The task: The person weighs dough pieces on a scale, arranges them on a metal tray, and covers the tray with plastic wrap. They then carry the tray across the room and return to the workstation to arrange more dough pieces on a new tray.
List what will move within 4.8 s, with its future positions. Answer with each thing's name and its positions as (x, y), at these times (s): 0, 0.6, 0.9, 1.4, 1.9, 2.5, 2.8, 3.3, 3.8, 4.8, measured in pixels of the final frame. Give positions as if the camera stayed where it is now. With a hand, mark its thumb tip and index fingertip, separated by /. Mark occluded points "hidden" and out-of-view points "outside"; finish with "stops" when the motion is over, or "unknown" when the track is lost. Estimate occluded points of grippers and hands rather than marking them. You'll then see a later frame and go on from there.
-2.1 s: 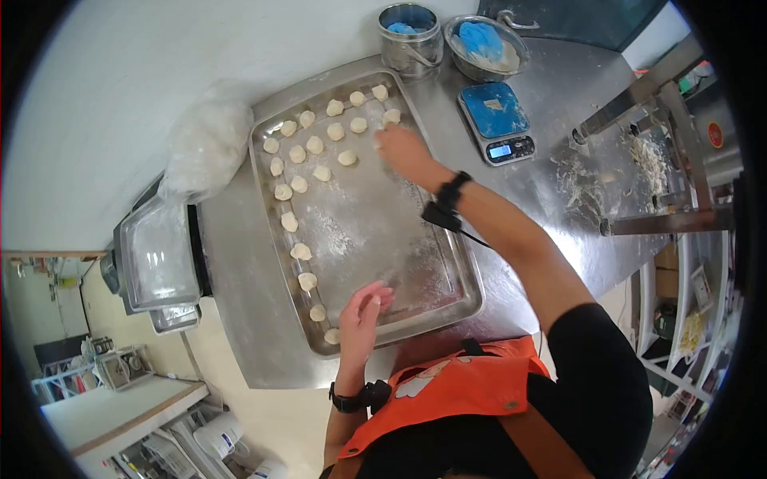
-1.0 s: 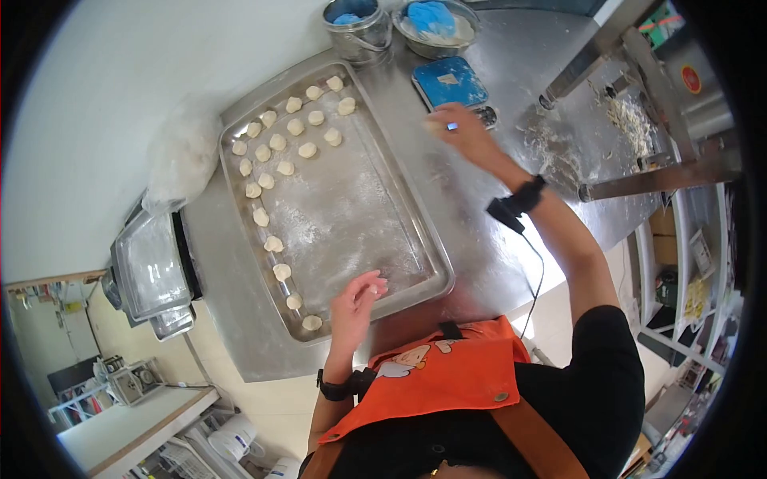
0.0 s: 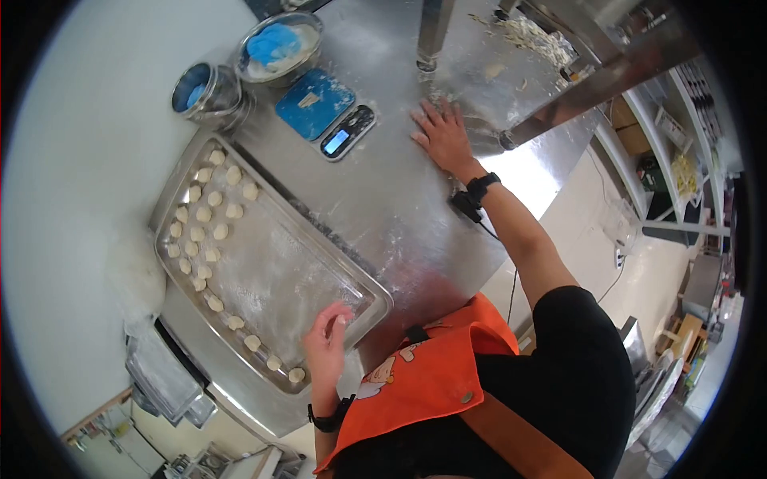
small dough piece: (493, 71) (371, 130) (297, 178) (220, 301) (227, 289) stops
small dough piece: hidden hidden hidden hidden hidden (471, 94) (471, 94) (432, 111) (382, 137) (240, 271)
left hand: (340, 318)/(340, 305) (351, 335)/(351, 321) (285, 366)/(279, 356) (244, 376)/(238, 367) (322, 339)/(322, 326) (355, 310)/(354, 299) (339, 312)/(336, 301) (343, 295)/(343, 284) (320, 360)/(316, 346) (327, 338)/(326, 325)
right hand: (417, 141)/(415, 114) (460, 99)/(460, 85) (303, 179)/(293, 163) (218, 297)/(217, 286) (428, 198)/(437, 178) (354, 74)/(358, 73) (281, 61)/(280, 63) (451, 83)/(442, 78) (379, 147)/(375, 132) (422, 158)/(423, 139)

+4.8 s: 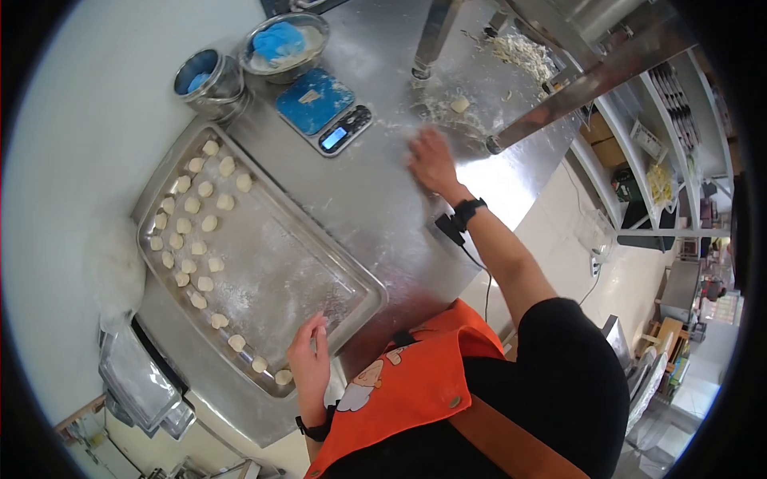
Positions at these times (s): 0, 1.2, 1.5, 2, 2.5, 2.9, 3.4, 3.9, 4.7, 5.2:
small dough piece: (459, 104) (223, 252) (244, 254) stops
small dough piece: hidden hidden (463, 105) (463, 105) (395, 147) (330, 193) (264, 240) (262, 231) stops
small dough piece: hidden hidden hidden hidden hidden hidden hidden (460, 106) (256, 199) (279, 205)
left hand: (320, 330)/(320, 316) (311, 358)/(305, 344) (353, 325)/(343, 308) (396, 330)/(397, 307) (389, 345)/(382, 331) (356, 376)/(352, 365) (377, 355)/(366, 340) (397, 339)/(391, 317) (318, 369)/(314, 358) (279, 398)/(272, 389)
right hand: (412, 158)/(414, 140) (237, 244)/(239, 234) (376, 192)/(378, 188) (340, 227)/(329, 210) (448, 106)/(451, 98) (335, 200)/(322, 186) (267, 249)/(267, 237) (446, 128)/(453, 115) (275, 209)/(275, 201) (302, 290)/(305, 281)

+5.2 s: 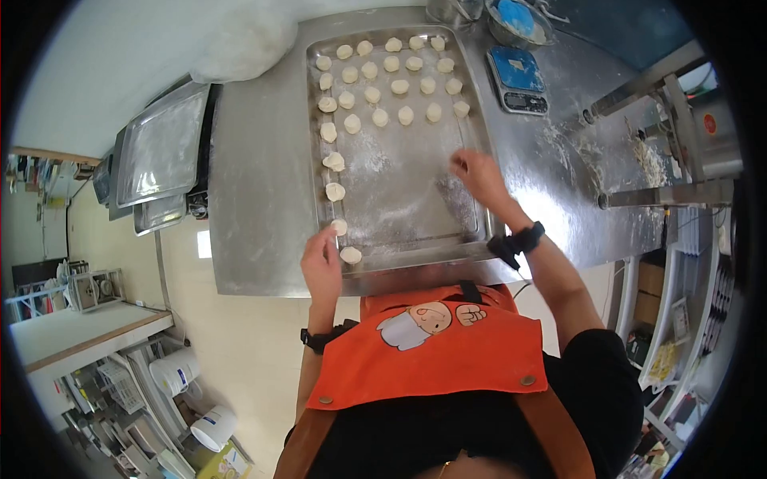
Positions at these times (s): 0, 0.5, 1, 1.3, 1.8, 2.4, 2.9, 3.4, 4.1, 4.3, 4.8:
small dough piece: hidden (609, 160) (555, 130) (516, 113) (362, 146) (360, 152) stops
small dough piece: hidden hidden hidden hidden hidden (609, 154) (574, 140) (524, 123) (385, 148) stops
left hand: (332, 243)/(333, 229) (338, 164)/(333, 156) (378, 189)/(375, 170) (343, 201)/(340, 185) (382, 218)/(387, 204) (430, 219)/(434, 210) (431, 224)/(433, 216) (431, 218)/(435, 209) (436, 225)/(442, 214) (428, 229)/(431, 213) (411, 233)/(414, 215)
right hand: (452, 165)/(456, 163) (510, 195)/(512, 198) (590, 152)/(594, 149) (515, 120)/(511, 108) (373, 148)/(376, 144) (505, 149)/(506, 133) (593, 157)/(601, 149) (524, 130)/(521, 117) (464, 138)/(467, 138) (542, 169)/(544, 166) (580, 159)/(591, 155)

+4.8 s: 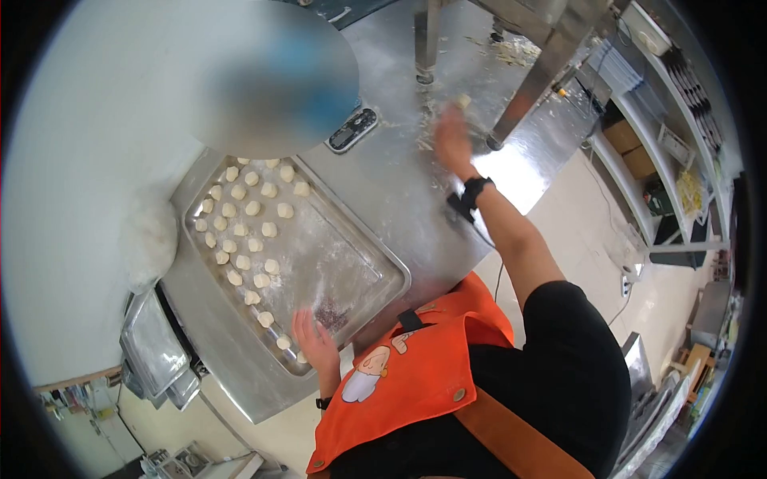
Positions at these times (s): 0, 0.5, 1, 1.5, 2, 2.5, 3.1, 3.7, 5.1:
small dough piece: (463, 102) (384, 126) (278, 257) (284, 252) stops
small dough piece: hidden hidden hidden hidden (457, 102) (388, 132) (306, 235) (292, 239) hidden
left hand: (319, 324)/(311, 311) (291, 318)/(286, 308) (276, 268)/(271, 265) (322, 285)/(316, 279) (331, 303)/(329, 303) (312, 278)/(322, 282) (300, 258)/(308, 256) (318, 275)/(317, 274) (302, 237)/(301, 230)
right hand: (438, 128)/(446, 113) (387, 132)/(384, 120) (284, 260)/(284, 252) (409, 182)/(413, 165) (434, 144)/(440, 127) (387, 129)/(393, 121) (313, 222)/(312, 230) (299, 241)/(295, 228) (314, 222)/(314, 214)

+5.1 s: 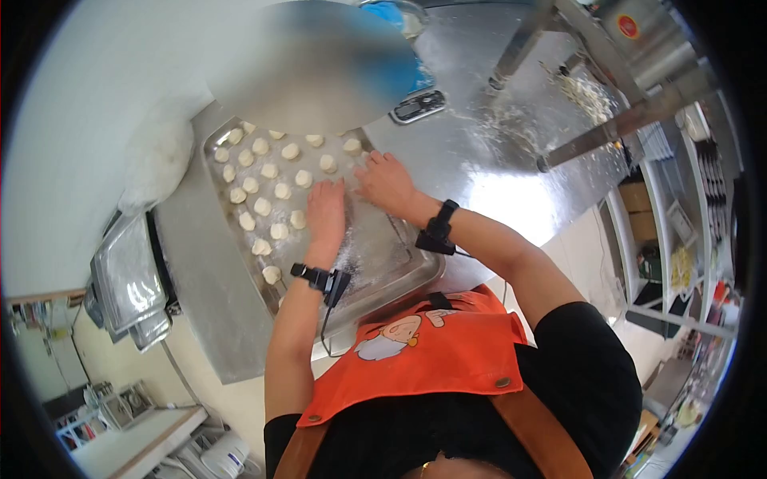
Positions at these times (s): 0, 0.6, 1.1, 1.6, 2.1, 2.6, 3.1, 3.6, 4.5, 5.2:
small dough piece: hidden (530, 121) (421, 182) (292, 261) stops
small dough piece: hidden hidden hidden hidden hidden (528, 126) (408, 189) (299, 251) (312, 248) (312, 248)
left hand: (341, 197)/(341, 188) (378, 255)/(379, 245) (320, 290)/(319, 280) (276, 281)/(274, 268) (285, 315)/(276, 311) (311, 330)/(299, 320) (304, 317)/(292, 303) (293, 269)/(289, 252) (366, 256)/(367, 244) (307, 269)/(304, 256)
right hand: (363, 185)/(365, 176) (461, 181)/(466, 159) (509, 124)/(510, 114) (301, 263)/(299, 256) (342, 284)/(346, 278) (418, 221)/(419, 224) (509, 121)/(506, 112) (310, 257)/(310, 248) (451, 123)/(457, 110) (482, 125)/(482, 117)

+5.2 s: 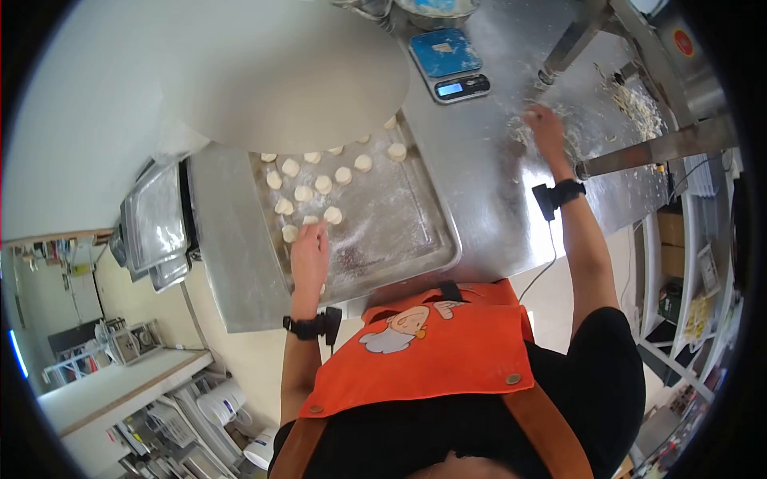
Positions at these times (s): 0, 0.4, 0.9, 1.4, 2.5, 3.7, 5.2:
small dough piece: (529, 116) (458, 150) (360, 202) (360, 202) (360, 202) (360, 202) hidden
small dough piece: hidden hidden hidden hidden (483, 72) (444, 51) (445, 56)
small dough piece: hidden hidden hidden hidden (569, 118) (569, 118) (379, 191)
left hand: (324, 236)/(322, 222) (338, 226)/(338, 212) (325, 198)/(326, 178) (359, 210)/(362, 195) (349, 226)/(354, 216) (333, 222)/(337, 212) (364, 213)/(367, 195)
right hand: (526, 118)/(527, 109) (358, 208)/(360, 200) (449, 165)/(448, 159) (500, 104)/(499, 100) (487, 80)/(484, 76) (446, 61)/(446, 54) (387, 196)/(386, 186)

